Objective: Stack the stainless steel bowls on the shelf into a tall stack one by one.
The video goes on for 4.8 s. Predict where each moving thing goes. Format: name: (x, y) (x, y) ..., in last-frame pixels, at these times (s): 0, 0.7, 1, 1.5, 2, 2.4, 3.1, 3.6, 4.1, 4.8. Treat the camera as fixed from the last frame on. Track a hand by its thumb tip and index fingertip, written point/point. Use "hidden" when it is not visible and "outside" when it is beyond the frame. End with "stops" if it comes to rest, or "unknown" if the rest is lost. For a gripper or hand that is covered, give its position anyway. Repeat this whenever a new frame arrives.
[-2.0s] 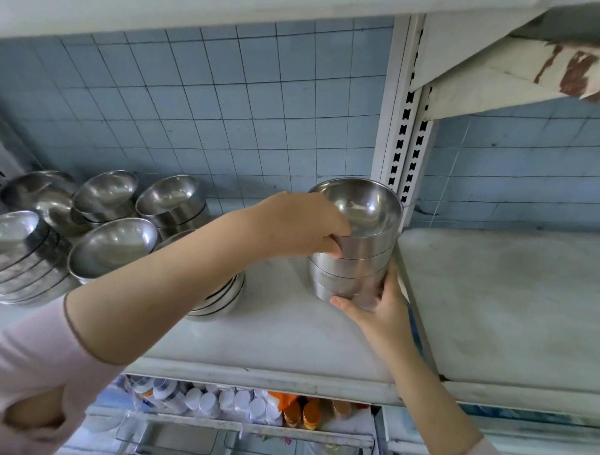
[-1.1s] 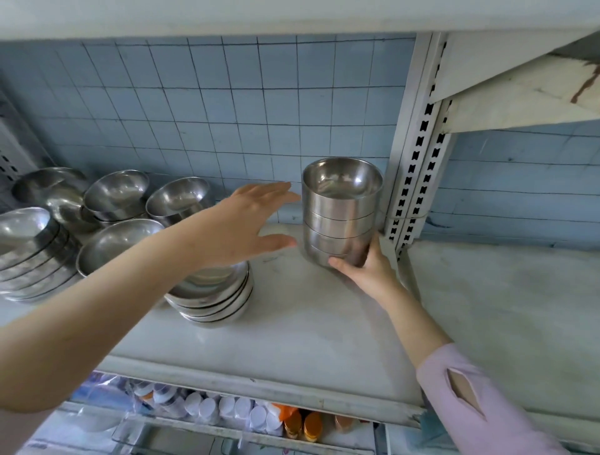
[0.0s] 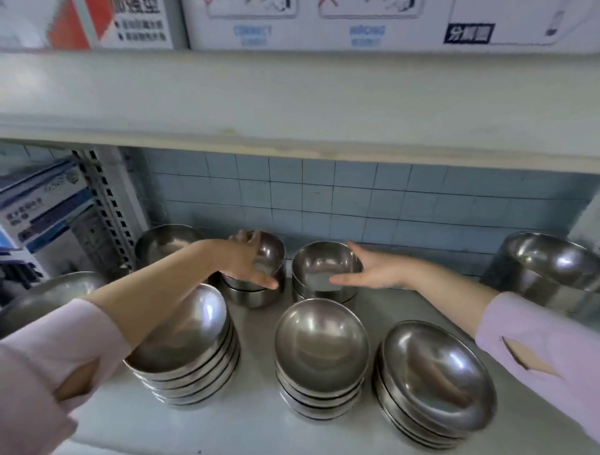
deep steel bowl: (326, 267) (323, 266) (359, 232) (588, 228) (561, 243) stops
deep steel bowl: (255, 260) (254, 261) (266, 236) (425, 253) (520, 295) (565, 323) (577, 411) (567, 435) stops
deep steel bowl: (328, 296) (328, 296) (328, 296) (328, 296) (328, 296) (328, 296) (328, 296) (328, 296) (328, 296) (322, 279)
deep steel bowl: (253, 294) (253, 294) (253, 294) (253, 294) (253, 294) (253, 294) (253, 294) (253, 294) (253, 294) (254, 278)
left hand: (276, 285)/(259, 230) (275, 282)/(263, 225) (293, 251)/(277, 201) (469, 276)/(438, 209) (570, 334)/(518, 245) outside/(557, 277) outside/(551, 372) (537, 359)/(444, 284) (287, 287)/(271, 243) (273, 305)/(263, 277)
right hand: (328, 278)/(346, 240) (291, 281)/(331, 224) (331, 236)/(364, 191) (564, 225)/(592, 189) (572, 255)/(575, 206) outside outside/(593, 418) outside/(588, 334) (322, 272)/(334, 247) (287, 289)/(325, 260)

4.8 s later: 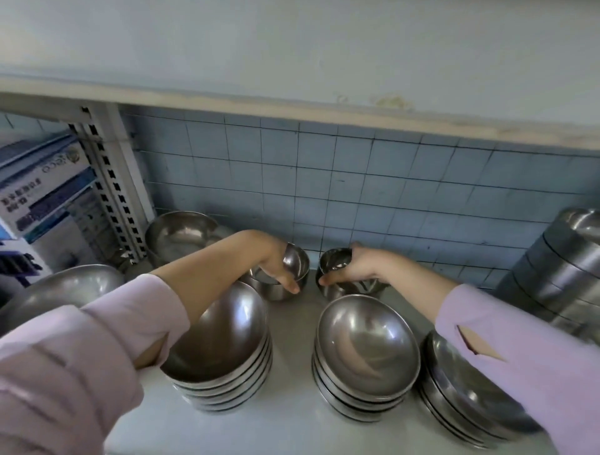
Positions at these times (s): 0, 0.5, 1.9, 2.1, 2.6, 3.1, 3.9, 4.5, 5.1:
deep steel bowl: (347, 272) (457, 245) outside outside outside stops
deep steel bowl: (279, 272) (333, 233) outside outside outside outside outside stops
left hand: (304, 301)/(283, 269) (376, 254)/(331, 195) outside outside outside outside outside/(486, 452) outside (136, 265)/(142, 214)
right hand: (315, 284)/(347, 252) (443, 254)/(447, 197) outside outside outside outside outside outside/(247, 431) (217, 238)/(236, 224)

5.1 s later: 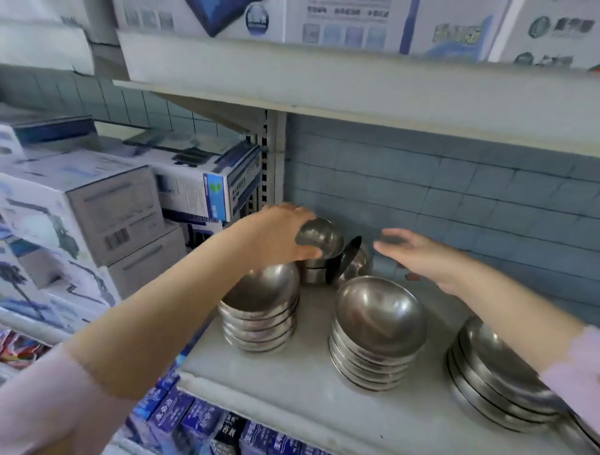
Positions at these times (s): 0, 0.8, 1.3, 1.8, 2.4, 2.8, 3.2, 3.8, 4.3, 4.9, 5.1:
deep steel bowl: (317, 239) (318, 243) (325, 214) (441, 238) (462, 260) (480, 260) (559, 263) outside outside outside outside
shallow steel bowl: (351, 263) (353, 260) (428, 242) outside (521, 345) (520, 348) (511, 342) stops
left hand: (320, 253)/(314, 213) (320, 264)/(320, 210) (343, 229)/(323, 183) (507, 263)/(425, 201) (524, 294)/(453, 221) (560, 302)/(472, 219) outside/(566, 218) outside outside outside outside
right hand: (370, 240)/(375, 230) (353, 249)/(361, 237) (456, 231)/(470, 225) outside (587, 359)/(543, 332) (580, 348)/(539, 320) outside outside outside outside outside

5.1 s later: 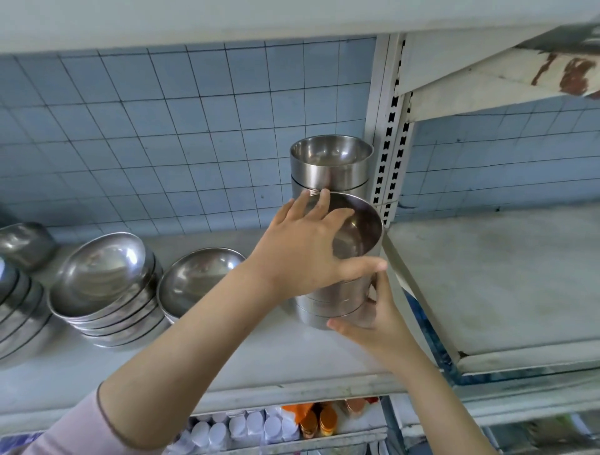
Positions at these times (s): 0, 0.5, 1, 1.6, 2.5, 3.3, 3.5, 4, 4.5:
deep steel bowl: (344, 236) (308, 243) stops
deep steel bowl: (25, 246) (25, 246) (25, 246) (25, 246) outside (329, 248) (381, 231) (333, 212) (337, 213)
left hand: (382, 265)/(354, 205) (169, 309)/(185, 212) outside outside outside (165, 392)/(175, 268) (321, 343)/(271, 255) (324, 314)/(280, 258) (322, 312)/(279, 257)
right hand: (323, 321)/(359, 250) (244, 301)/(275, 246) outside outside outside (217, 278)/(332, 196) (292, 265)/(396, 185) (288, 238)/(331, 173) (298, 255)/(352, 147)

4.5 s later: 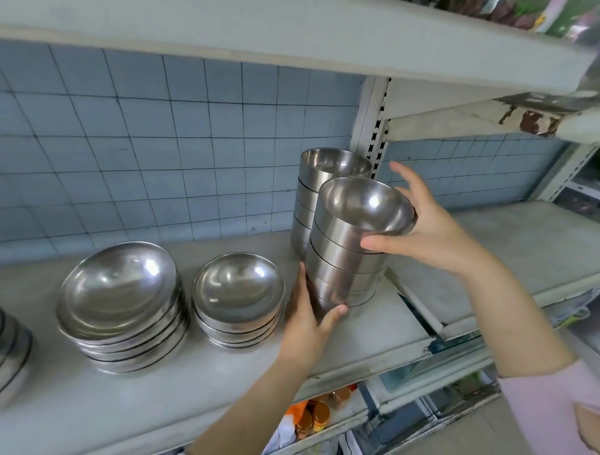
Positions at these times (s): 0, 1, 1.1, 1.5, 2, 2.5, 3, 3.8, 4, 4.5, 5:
stack of deep steel bowls: (305, 216) (305, 216) (305, 216) (305, 216) (305, 216) (305, 216) (305, 216) (305, 216) (305, 216) (316, 224) (345, 260)
deep steel bowl: (333, 166) (333, 166) (333, 166) (333, 166) (333, 166) (333, 166) (333, 166) (333, 166) (333, 166) (334, 173) (363, 203)
deep steel bowl: (337, 302) (345, 315) (358, 321) (435, 311) (481, 295) (469, 288) (427, 252) (409, 236) stops
deep steel bowl: (341, 286) (349, 298) (361, 301) (438, 292) (487, 278) (473, 270) (429, 238) (410, 222) stops
deep steel bowl: (344, 271) (355, 281) (368, 286) (447, 276) (500, 263) (486, 255) (436, 221) (415, 206) stops
deep steel bowl: (349, 253) (363, 265) (377, 270) (461, 258) (519, 243) (504, 239) (446, 202) (423, 189) stops
deep steel bowl: (363, 214) (377, 220) (392, 223) (475, 215) (531, 208) (513, 203) (452, 175) (427, 164) stops
left hand: (346, 303)/(299, 258) (351, 304)/(315, 262) (364, 308)/(326, 263) (449, 297)/(411, 260) (501, 281)/(465, 254) (495, 286)/(457, 248) (432, 250)/(400, 223) (422, 230)/(376, 210) (429, 246)/(391, 225) (357, 249)/(289, 229) (366, 299)/(314, 250)
right hand: (359, 248)/(385, 159) (412, 250)/(385, 248) (428, 258)/(399, 252) (508, 244)/(469, 240) (541, 239)/(505, 232) (502, 273)/(492, 227) (453, 235)/(445, 200) (424, 224)/(421, 191) (442, 229)/(445, 208) (447, 234)/(436, 214) (402, 224)/(403, 197)

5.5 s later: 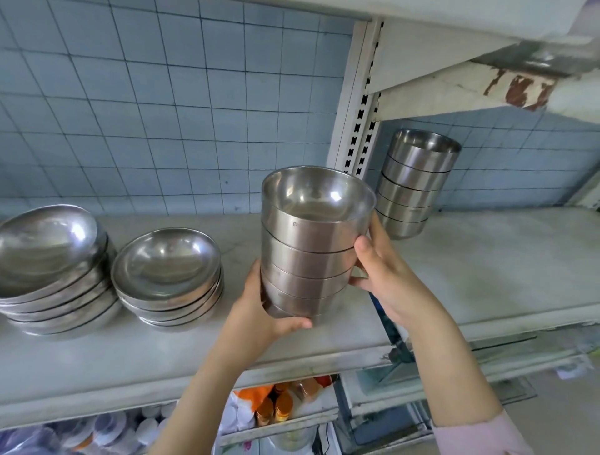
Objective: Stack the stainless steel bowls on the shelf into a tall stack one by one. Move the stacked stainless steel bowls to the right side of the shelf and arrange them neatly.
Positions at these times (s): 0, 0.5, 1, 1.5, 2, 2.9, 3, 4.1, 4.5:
stack of deep steel bowls: (306, 272) (397, 275) (585, 261) outside outside (523, 203) (521, 199) (587, 209) hidden
deep steel bowl: (317, 206) (432, 205) outside outside outside (532, 161) (529, 159) outside hidden
left hand: (315, 327)/(269, 251) (400, 328)/(341, 238) (553, 306)/(499, 242) (569, 300)/(505, 246) (563, 288)/(492, 239) (498, 236)/(445, 207) (496, 232)/(441, 202) (437, 362)/(441, 337) outside
right hand: (355, 239)/(353, 193) (460, 250)/(435, 207) outside/(597, 201) outside/(592, 207) outside/(581, 191) (535, 178)/(503, 159) (535, 176)/(501, 158) (519, 307)/(492, 281) outside/(227, 447)

